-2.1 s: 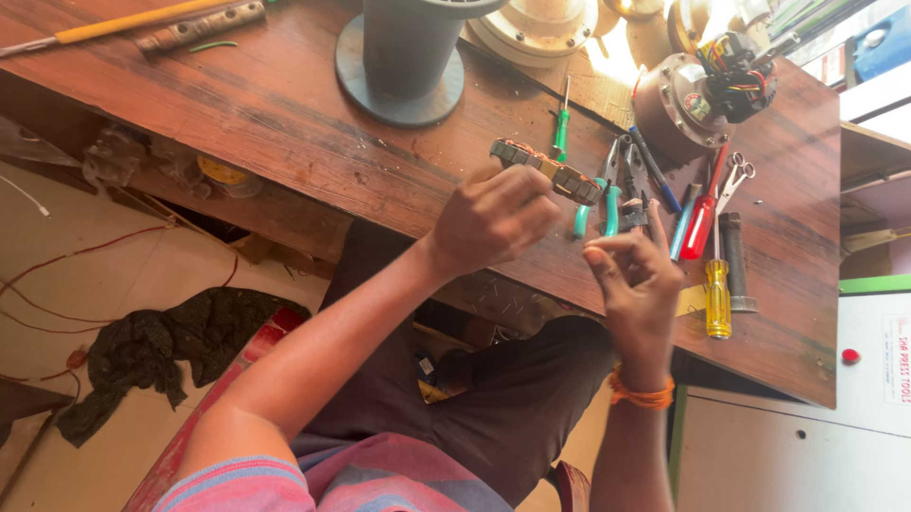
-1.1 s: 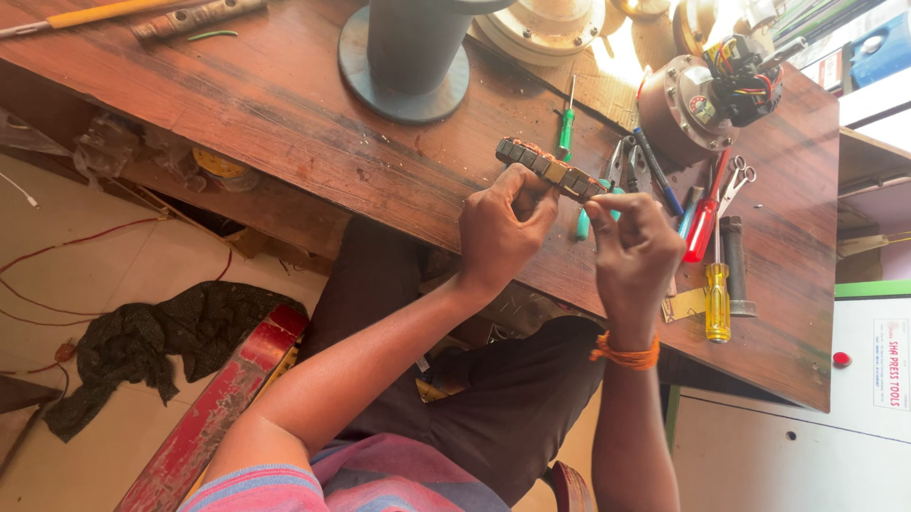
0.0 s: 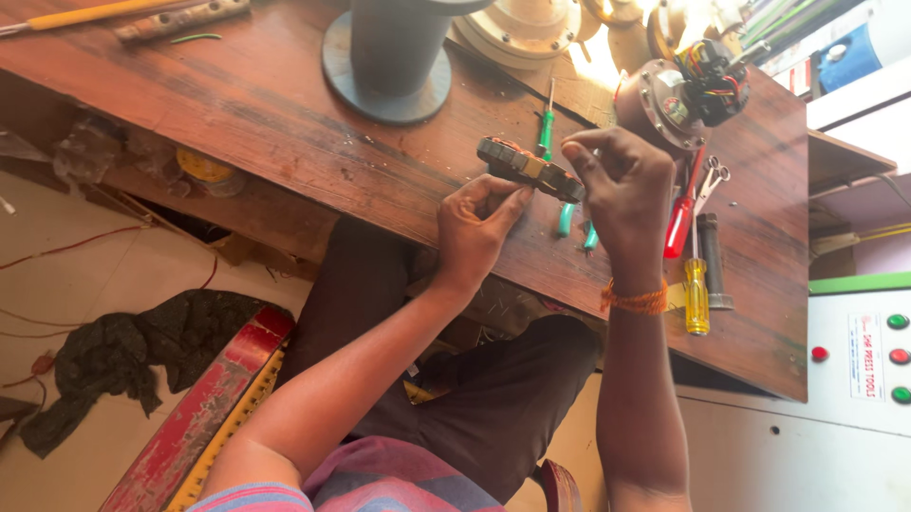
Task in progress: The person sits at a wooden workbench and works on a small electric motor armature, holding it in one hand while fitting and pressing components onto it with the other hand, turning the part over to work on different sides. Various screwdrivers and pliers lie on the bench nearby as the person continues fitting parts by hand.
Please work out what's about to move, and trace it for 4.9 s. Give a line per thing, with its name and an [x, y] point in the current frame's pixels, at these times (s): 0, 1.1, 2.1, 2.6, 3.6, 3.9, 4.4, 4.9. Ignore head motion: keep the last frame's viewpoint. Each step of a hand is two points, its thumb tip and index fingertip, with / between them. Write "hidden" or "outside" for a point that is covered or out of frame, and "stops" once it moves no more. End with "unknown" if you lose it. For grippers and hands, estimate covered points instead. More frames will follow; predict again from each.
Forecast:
left hand: [530, 188]/[526, 188] [526, 230]/[538, 215] [537, 190]/[526, 187] [539, 231]/[544, 223] [535, 193]/[525, 194] [535, 194]/[526, 192] [537, 190]/[524, 182] [536, 235]/[548, 215]
right hand: [568, 144]/[569, 139] [562, 261]/[562, 249] [581, 208]/[586, 203] [574, 249]/[576, 237] [577, 130]/[585, 124] [566, 131]/[571, 123] [572, 214]/[580, 211] [558, 250]/[557, 242]

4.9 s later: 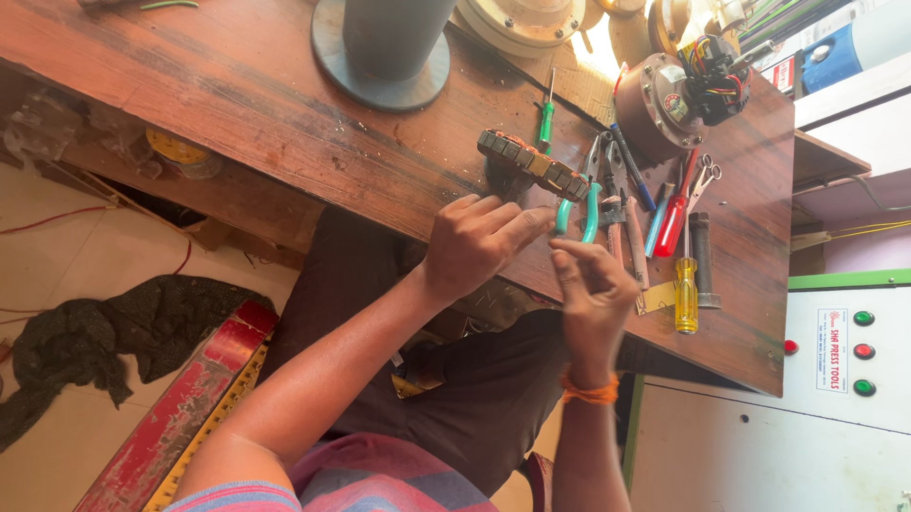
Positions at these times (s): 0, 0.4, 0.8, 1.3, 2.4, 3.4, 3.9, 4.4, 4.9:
left hand: [535, 232]/[548, 212] [536, 191]/[530, 189] [534, 185]/[529, 181] [538, 201]/[541, 182] [537, 188]/[527, 182] [531, 188]/[526, 191] [541, 204]/[533, 198] [539, 218]/[553, 201] [542, 185]/[538, 186]
right hand: [556, 248]/[555, 240] [579, 155]/[581, 151] [571, 137]/[575, 133] [545, 213]/[550, 208] [583, 191]/[588, 190] [571, 133]/[572, 128] [591, 178]/[599, 173] [574, 228]/[578, 221] [562, 136]/[565, 135]

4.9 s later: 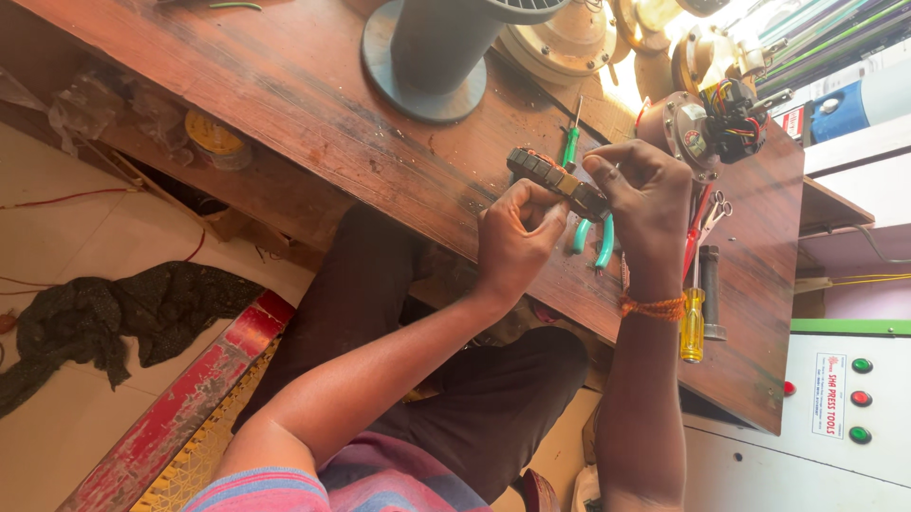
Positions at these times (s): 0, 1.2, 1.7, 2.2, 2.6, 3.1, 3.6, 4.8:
left hand: [565, 204]/[561, 205] [532, 244]/[554, 228] [535, 252]/[557, 234] [522, 223]/[552, 211] [527, 232]/[548, 218] [541, 223]/[573, 211] [525, 232]/[548, 222] [533, 271]/[533, 261]
right hand: [588, 160]/[591, 159] [555, 260]/[553, 262] [541, 255]/[531, 270] [533, 264]/[519, 279] [534, 272]/[519, 293] [543, 283]/[529, 300] [551, 281]/[535, 297] [575, 247]/[562, 252]

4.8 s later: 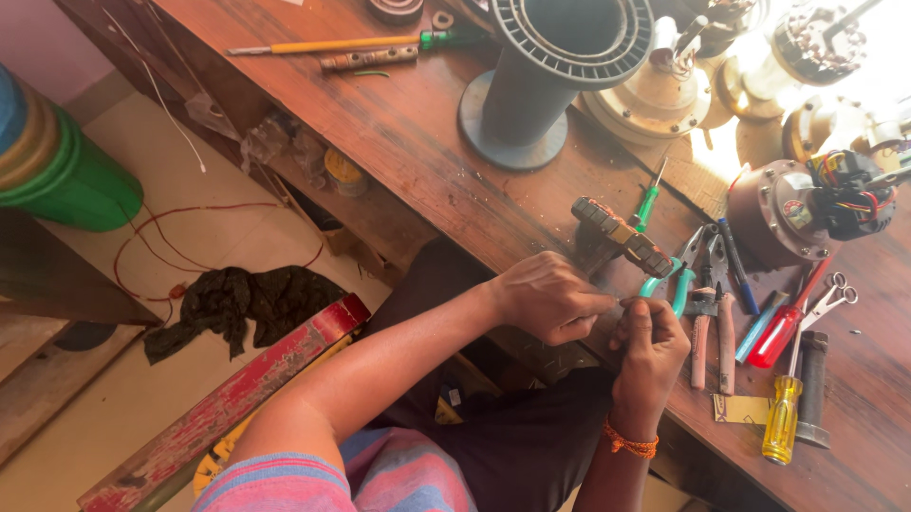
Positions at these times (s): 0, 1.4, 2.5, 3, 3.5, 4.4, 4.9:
copper-wound motor armature with shaft: [622, 236] [634, 247] stops
left hand: [589, 318]/[590, 309] [619, 252]/[632, 237] [626, 241]/[629, 230] [621, 243]/[630, 230] [619, 239]/[628, 228] stops
right hand: [640, 303]/[626, 307] [651, 308]/[638, 313] [646, 297]/[632, 301] [643, 293]/[629, 297] [634, 285]/[619, 288] stops

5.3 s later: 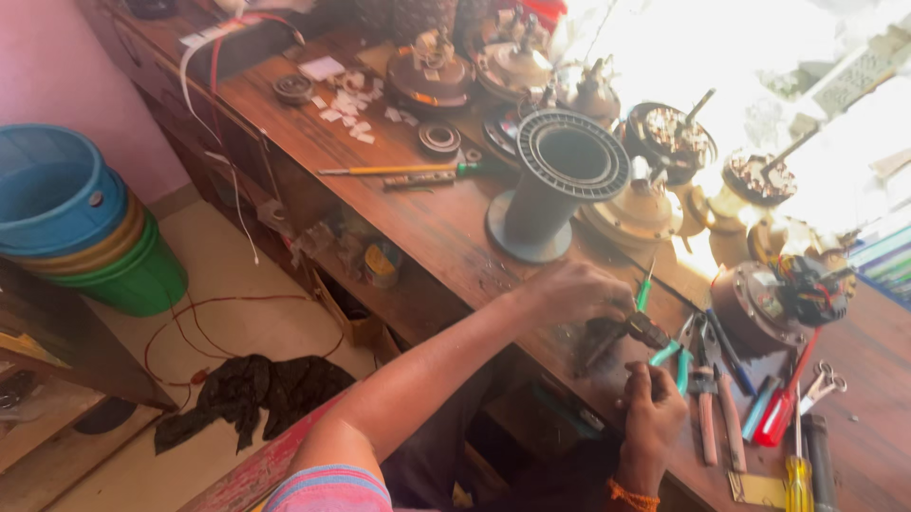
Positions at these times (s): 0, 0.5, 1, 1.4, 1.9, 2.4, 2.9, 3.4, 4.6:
left hand: [624, 321]/[627, 305] [620, 319]/[628, 306] [629, 324]/[637, 308] [629, 324]/[646, 293] [627, 319]/[642, 301] [625, 319]/[635, 300] [625, 327]/[639, 310] [627, 328]/[636, 307] [628, 334]/[625, 298]

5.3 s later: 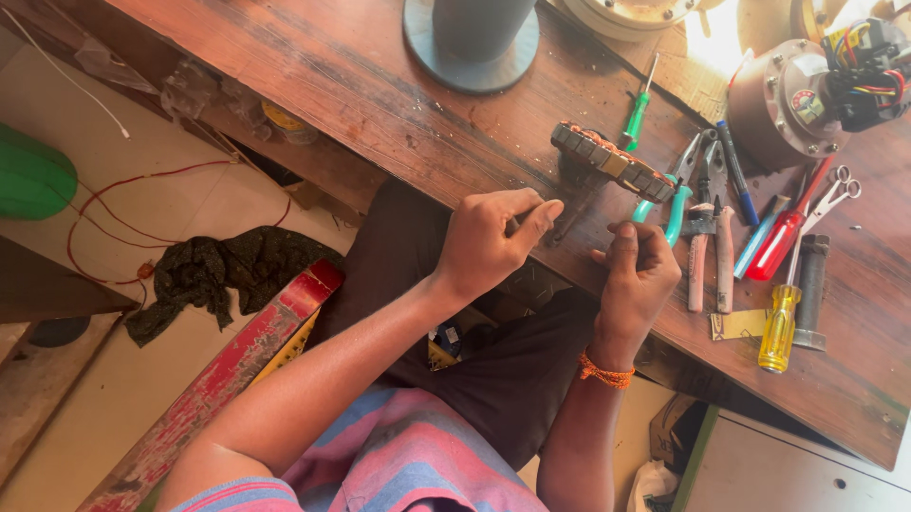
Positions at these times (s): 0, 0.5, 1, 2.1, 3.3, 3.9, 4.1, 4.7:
copper-wound motor armature with shaft: [612, 162] [612, 162] [612, 161] [615, 160] [612, 160] [618, 160] [637, 177] [632, 174]
left hand: [558, 205]/[549, 220] [544, 205]/[534, 224] [581, 220]/[604, 200] [608, 215]/[594, 210] [608, 188]/[599, 196] [629, 218]/[652, 175] [632, 189]/[721, 126] [626, 203]/[698, 120]
right hand: [627, 224]/[613, 230] [644, 221]/[644, 211] [646, 220]/[649, 209] [642, 237]/[622, 243] [644, 139]/[645, 134] [678, 158]/[678, 162] [682, 163]/[683, 167] [623, 202]/[636, 198]

